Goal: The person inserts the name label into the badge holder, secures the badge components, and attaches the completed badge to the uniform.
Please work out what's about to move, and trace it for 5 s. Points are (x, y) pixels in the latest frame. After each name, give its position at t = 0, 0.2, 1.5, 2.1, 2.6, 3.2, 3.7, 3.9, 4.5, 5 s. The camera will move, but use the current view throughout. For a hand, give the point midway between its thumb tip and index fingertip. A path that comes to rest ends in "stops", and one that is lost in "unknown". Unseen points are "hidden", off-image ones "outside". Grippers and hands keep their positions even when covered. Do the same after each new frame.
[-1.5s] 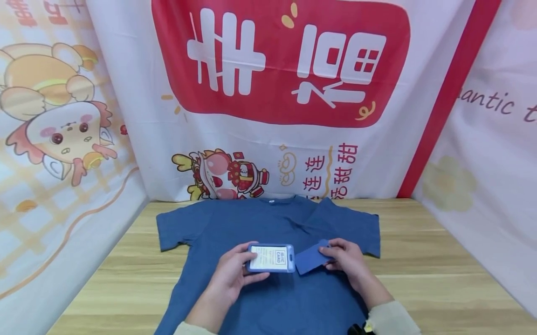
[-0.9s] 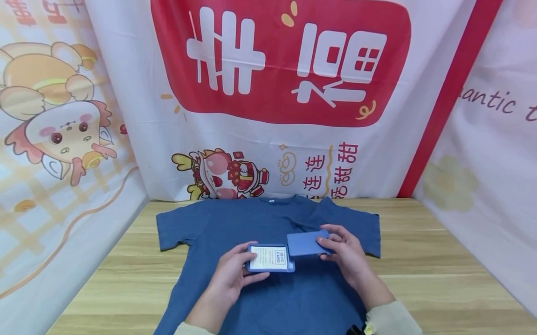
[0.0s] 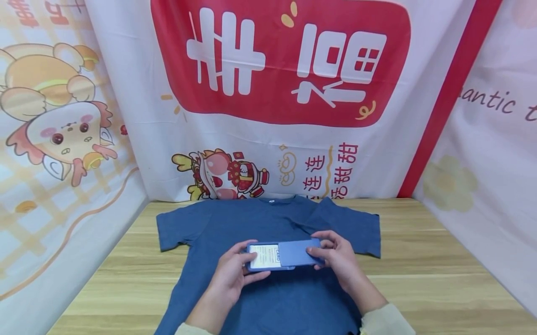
blue plastic badge back cover: (300, 252) (301, 252) (303, 253) (302, 253) (299, 253) (294, 255) (291, 256) (286, 253) stops

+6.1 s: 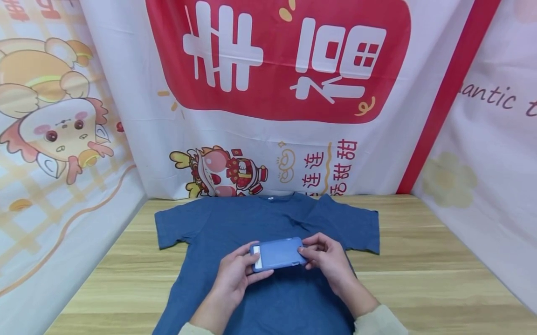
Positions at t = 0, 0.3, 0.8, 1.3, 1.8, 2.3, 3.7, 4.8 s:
blue badge holder with white ID card: (258, 257) (258, 257) (258, 256) (258, 257) (257, 258) (257, 257) (272, 254) (271, 255)
blue plastic badge back cover: (282, 252) (281, 252) (282, 251) (282, 251) (281, 252) (279, 252) (273, 252) (271, 254)

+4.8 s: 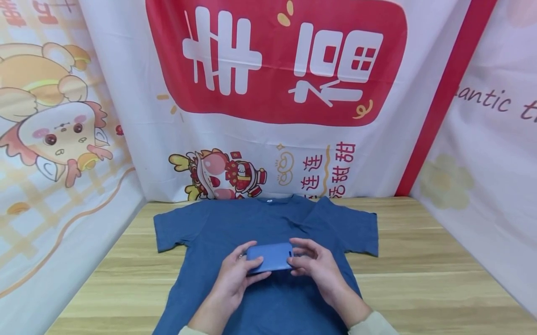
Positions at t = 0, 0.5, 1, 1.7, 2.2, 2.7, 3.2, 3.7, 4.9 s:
blue badge holder with white ID card: (270, 258) (272, 259) (272, 260) (276, 259) (279, 253) (281, 269) (280, 271) (277, 271) (254, 252)
left hand: (255, 247) (256, 249) (260, 251) (274, 258) (275, 255) (279, 268) (273, 260) (271, 260) (246, 243)
right hand: (285, 248) (286, 248) (286, 247) (288, 242) (291, 240) (288, 244) (286, 246) (284, 247) (267, 253)

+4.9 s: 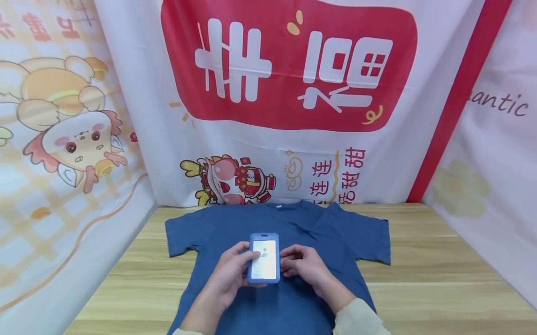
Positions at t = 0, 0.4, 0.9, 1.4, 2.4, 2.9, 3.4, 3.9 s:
blue badge holder with white ID card: (264, 258) (282, 270) (281, 271) (272, 265) (218, 260) (210, 261) (202, 260) (199, 260)
left hand: (256, 248) (273, 257) (273, 259) (265, 255) (209, 251) (205, 252) (197, 252) (193, 252)
right hand: (277, 258) (286, 256) (287, 256) (283, 259) (270, 262) (254, 263) (249, 268) (248, 271)

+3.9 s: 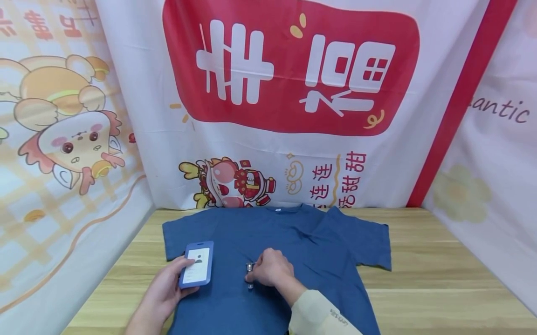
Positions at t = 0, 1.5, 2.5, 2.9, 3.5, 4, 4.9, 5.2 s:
blue badge holder with white ID card: (197, 264) (267, 265) (286, 283) (286, 284) stops
metal badge clip with safety pin and clear strap: (250, 273) (305, 246) (312, 246) (309, 246) (302, 244) (300, 244) stops
left hand: (192, 256) (259, 256) (281, 260) stops
right hand: (248, 276) (299, 246) (305, 246) (302, 245) (296, 245) stops

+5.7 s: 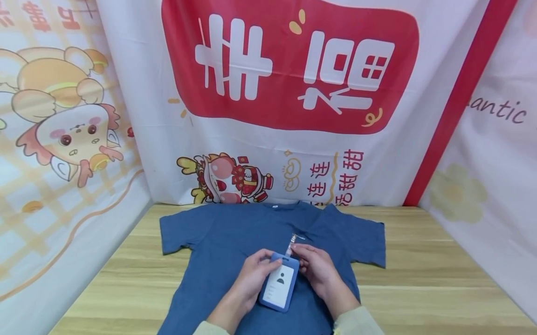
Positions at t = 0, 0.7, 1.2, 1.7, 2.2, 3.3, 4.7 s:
blue badge holder with white ID card: (279, 281) (280, 281) (278, 283) (276, 286) (275, 289) stops
metal badge clip with safety pin and clear strap: (291, 244) (286, 243) (282, 246) (279, 247) (276, 249) stops
left hand: (278, 258) (281, 258) (281, 256) (278, 257) (266, 240) stops
right hand: (287, 244) (283, 245) (280, 246) (275, 249) (272, 253) (268, 255) (268, 257)

